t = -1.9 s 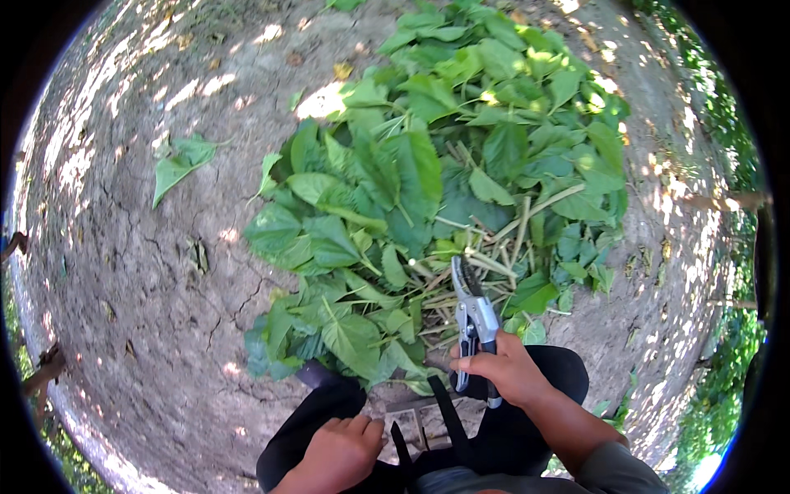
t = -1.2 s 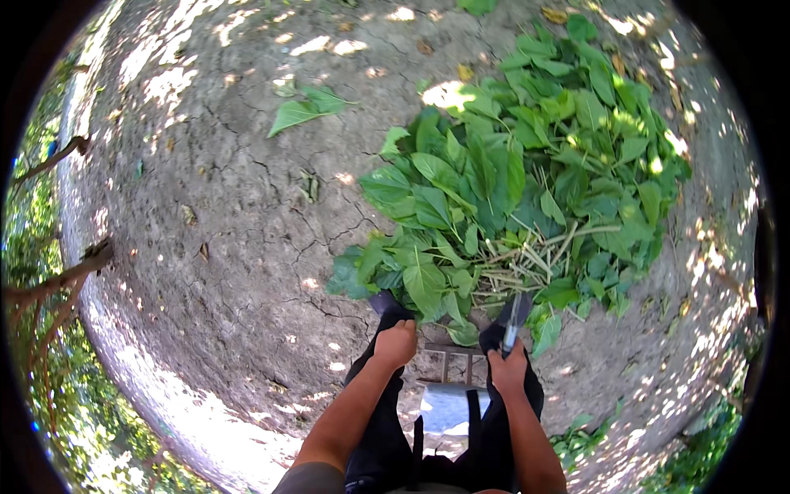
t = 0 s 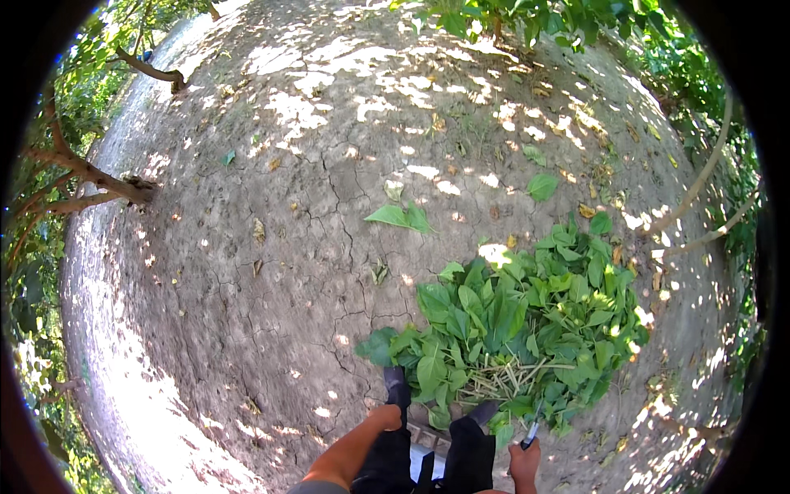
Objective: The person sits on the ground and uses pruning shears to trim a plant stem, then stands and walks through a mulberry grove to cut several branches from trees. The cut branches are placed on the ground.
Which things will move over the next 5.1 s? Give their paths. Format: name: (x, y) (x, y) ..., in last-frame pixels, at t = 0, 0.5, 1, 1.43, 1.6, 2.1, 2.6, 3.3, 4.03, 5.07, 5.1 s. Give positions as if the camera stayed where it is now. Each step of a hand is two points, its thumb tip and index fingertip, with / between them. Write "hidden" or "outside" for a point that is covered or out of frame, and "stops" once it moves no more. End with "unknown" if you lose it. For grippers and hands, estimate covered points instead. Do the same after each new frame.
silver pruning shears with dark handles: (532, 431) (518, 401) (498, 332) (531, 256) (546, 232) (564, 215) (587, 250) (625, 235) (660, 198) (670, 135) (670, 134)
left hand: (396, 422)/(392, 420) (341, 377)/(335, 376) (325, 319)/(321, 320) (327, 260)/(323, 268) (331, 258)/(327, 266) (364, 155)/(359, 162) (486, 105)/(476, 110) (514, 123)/(507, 121) (587, 103)/(580, 106) (607, 93)/(602, 95) (607, 93)/(602, 95)
right hand: (512, 448)/(524, 441) (493, 423)/(515, 413) (480, 361)/(497, 357) (520, 280)/(533, 291) (533, 245)/(547, 258) (548, 214)/(557, 236) (574, 242)/(577, 258) (618, 220)/(617, 238) (658, 189)/(659, 203) (669, 127)/(670, 139) (669, 126)/(670, 138)

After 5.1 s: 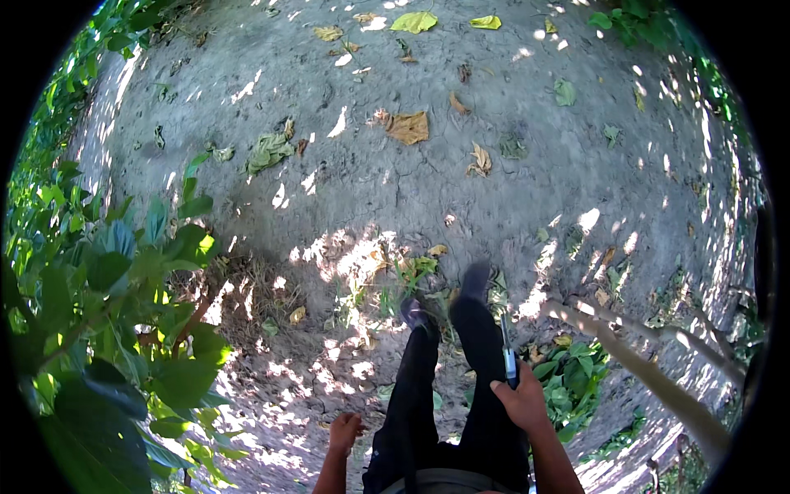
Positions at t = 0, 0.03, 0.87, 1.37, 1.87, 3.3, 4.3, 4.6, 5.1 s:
silver pruning shears with dark handles: (509, 358) (508, 351) (534, 160) (543, 76) outside hidden hidden (58, 95) hidden
left hand: (357, 415)/(359, 416) (357, 413)/(358, 414) (359, 276)/(364, 289) (275, 161)/(284, 174) (286, 153)/(297, 167) (83, 139)/(88, 139) unknown
right hand: (495, 384)/(512, 362) (495, 377)/(511, 355) (528, 181)/(542, 182) (539, 91)/(551, 96) outside (70, 75)/(69, 75) unknown

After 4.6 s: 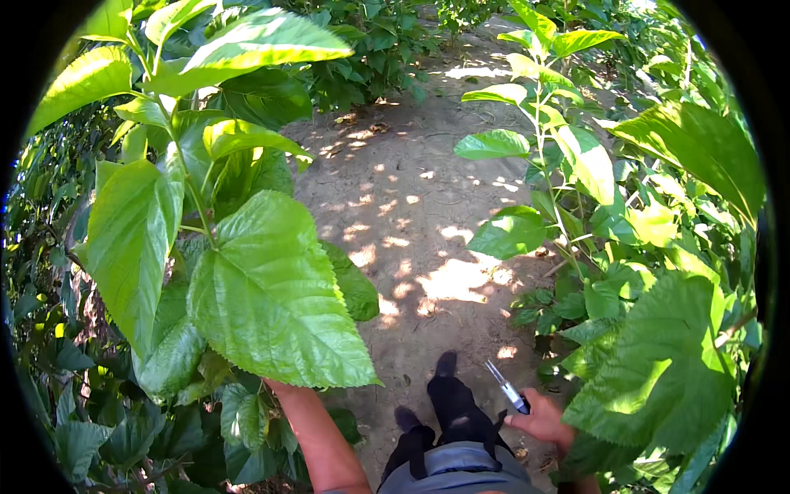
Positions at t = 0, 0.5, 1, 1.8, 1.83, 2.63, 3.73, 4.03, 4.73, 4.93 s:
silver pruning shears with dark handles: (511, 393) (478, 242) (423, 186) (412, 116) (412, 117) (445, 97) (476, 84) (487, 81) (495, 71) (494, 74)
left hand: (240, 347)/(243, 310) (145, 324)/(140, 311) (124, 262)/(118, 252) (222, 78)/(219, 78) (225, 75)/(222, 75) (342, 35)/(341, 36) (420, 40)/(417, 41) (431, 44)/(427, 45) (412, 38)/(406, 35) (398, 50)/(391, 49)
right hand: (506, 422)/(519, 400) (474, 262)/(487, 255) (419, 196)/(434, 198) (411, 120)/(422, 125) (411, 120)/(422, 125) (443, 97)/(452, 102) (470, 82)/(479, 89) (482, 79)/(489, 85) (491, 70)/(496, 72) (491, 73)/(496, 75)

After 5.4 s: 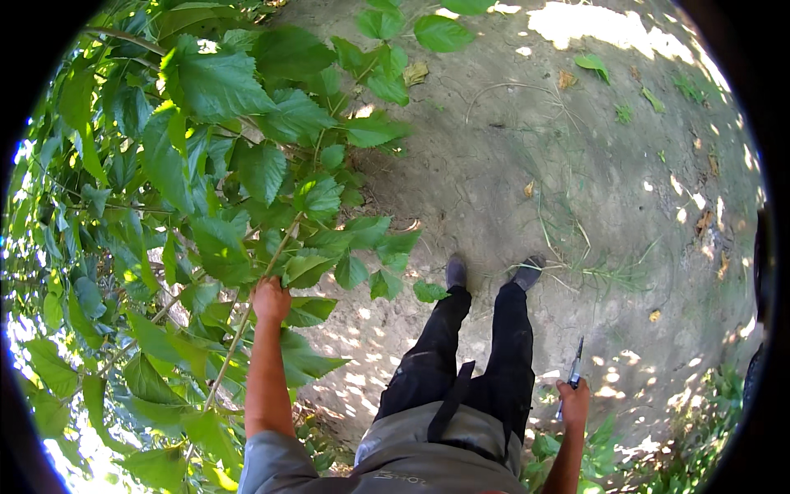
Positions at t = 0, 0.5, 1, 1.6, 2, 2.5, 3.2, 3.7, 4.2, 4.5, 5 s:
silver pruning shears with dark handles: (575, 369) (607, 318) (634, 237) (681, 76) (640, 3) outside outside outside outside outside outside
leafy mulberry branch: hidden hidden hidden hidden hidden hidden (97, 123) (163, 109) (159, 126) (158, 139) (181, 160)
left hand: (283, 289)/(278, 283) (279, 273)/(276, 270) (299, 224)/(282, 221) unknown
right hand: (562, 384)/(568, 389) (588, 333)/(598, 336) (615, 254)/(627, 262) (677, 89)/(688, 104) (634, 9)/(652, 25) outside outside outside outside outside outside

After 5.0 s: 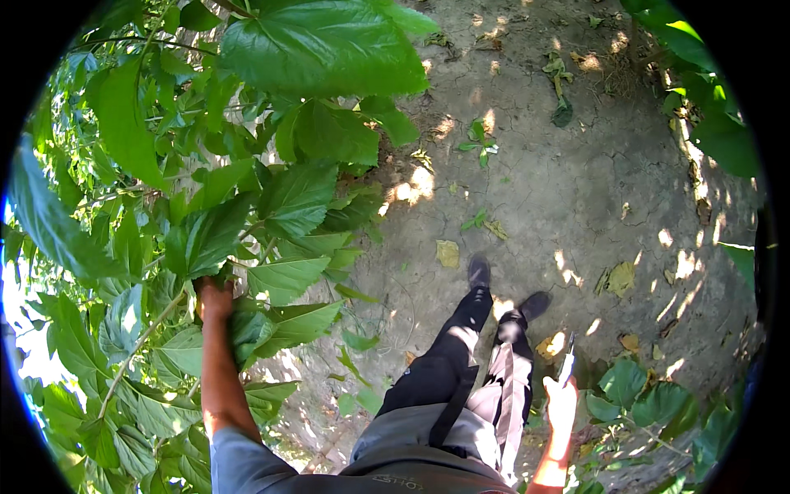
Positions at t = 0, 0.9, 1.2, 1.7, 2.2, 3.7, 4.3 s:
silver pruning shears with dark handles: (567, 366) (564, 350) (559, 350) (556, 345) (564, 323) (571, 78) (440, 78)
leafy mulberry branch: (185, 293) (170, 293) (168, 294) (182, 279) (173, 272) (229, 202) (204, 157)
left hand: (232, 280)/(206, 266) (209, 274)/(190, 265) (206, 278)/(193, 272) (232, 263)/(214, 254) (240, 244)/(222, 230) (295, 197)/(291, 203) (313, 243)/(310, 231)
right hand: (547, 382)/(557, 384) (548, 366)/(557, 369) (545, 367)/(549, 366) (542, 363)/(547, 353) (543, 349)/(550, 333) (574, 94)/(572, 99) (441, 86)/(452, 90)

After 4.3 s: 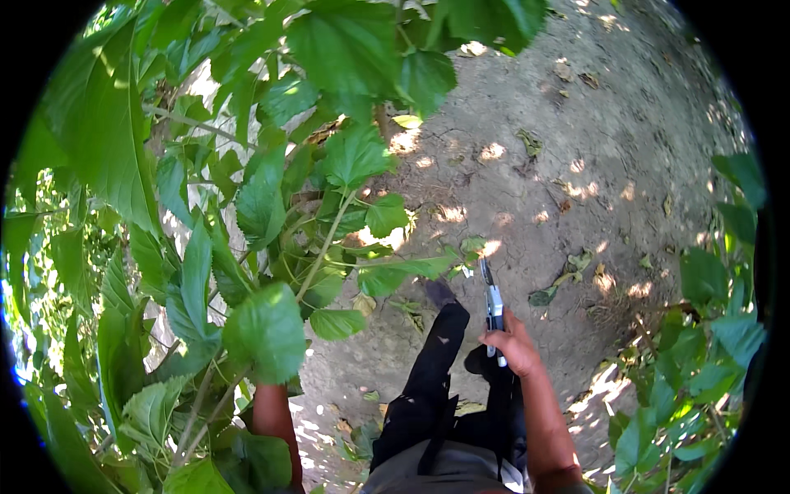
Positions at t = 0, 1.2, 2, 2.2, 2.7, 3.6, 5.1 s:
silver pruning shears with dark handles: (494, 309) hidden hidden hidden (440, 207) (351, 214) (463, 231)
leafy mulberry branch: (216, 370) (311, 283) (305, 285) (304, 286) (325, 303) (373, 333) (391, 302)
left hand: (270, 317)/(273, 307) (263, 318)/(258, 315) (267, 314)/(261, 317) (266, 320)/(260, 321) (290, 365)/(286, 357) (360, 384)/(357, 378) (406, 373)/(403, 375)
right hand: (484, 336)/(488, 320) (391, 188)/(392, 189) (393, 190)/(393, 193) (384, 188)/(384, 191) (435, 211)/(438, 215) (372, 223)/(367, 209) (477, 258)/(481, 238)

